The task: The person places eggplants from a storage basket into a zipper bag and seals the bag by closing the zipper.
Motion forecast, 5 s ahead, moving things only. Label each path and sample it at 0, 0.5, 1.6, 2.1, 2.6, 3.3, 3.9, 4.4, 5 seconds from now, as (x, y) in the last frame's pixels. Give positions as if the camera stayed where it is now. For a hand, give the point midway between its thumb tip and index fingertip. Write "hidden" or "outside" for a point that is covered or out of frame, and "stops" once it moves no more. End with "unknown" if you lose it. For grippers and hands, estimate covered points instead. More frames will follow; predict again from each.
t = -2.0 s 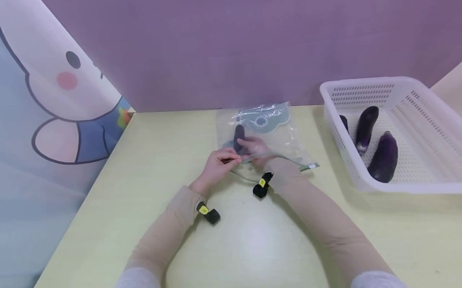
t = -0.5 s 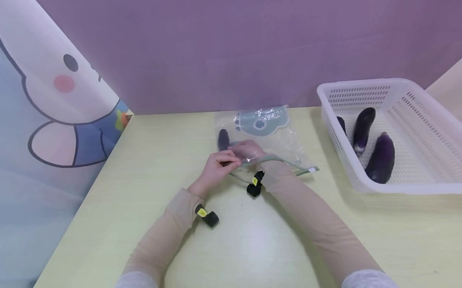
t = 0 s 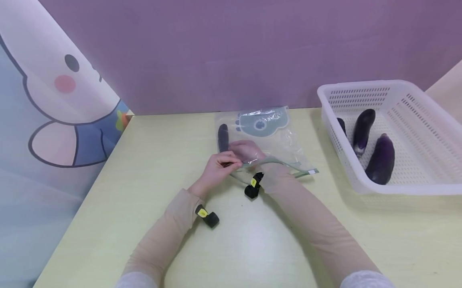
right hand: (226, 146) (226, 148) (238, 158) (242, 167) (242, 173) (250, 183) (256, 178) (262, 172) (269, 164)

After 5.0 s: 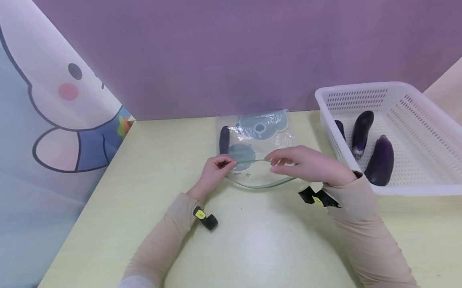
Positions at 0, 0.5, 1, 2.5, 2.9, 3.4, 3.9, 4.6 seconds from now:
right hand: (267, 166) (279, 152) (292, 145) (346, 127) (356, 131) (373, 133) (386, 146) (380, 160)

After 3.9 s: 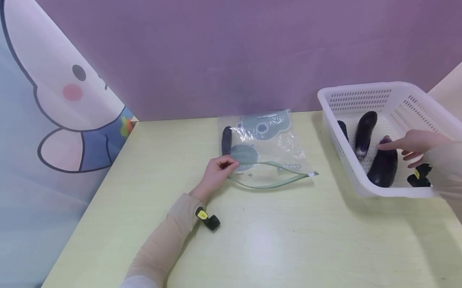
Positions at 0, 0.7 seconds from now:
right hand: (390, 146) (383, 161)

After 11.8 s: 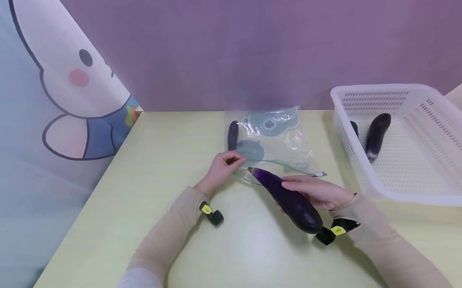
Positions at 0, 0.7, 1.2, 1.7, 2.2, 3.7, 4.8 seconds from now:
large plump eggplant: (289, 201) (273, 188) (273, 183) (271, 175) (266, 168) (253, 154) (244, 152)
right hand: (276, 188) (265, 178) (267, 170) (269, 163) (266, 158) (255, 144) (240, 146)

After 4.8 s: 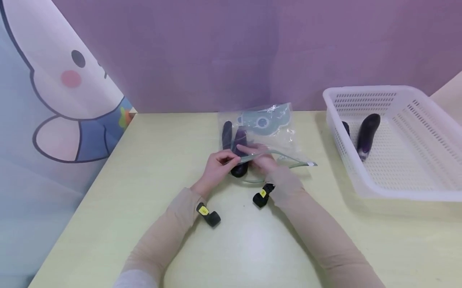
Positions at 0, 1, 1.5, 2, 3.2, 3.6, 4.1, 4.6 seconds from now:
right hand: (235, 147) (239, 143) (240, 145) (241, 152) (245, 168) (249, 174) (252, 173) (255, 171)

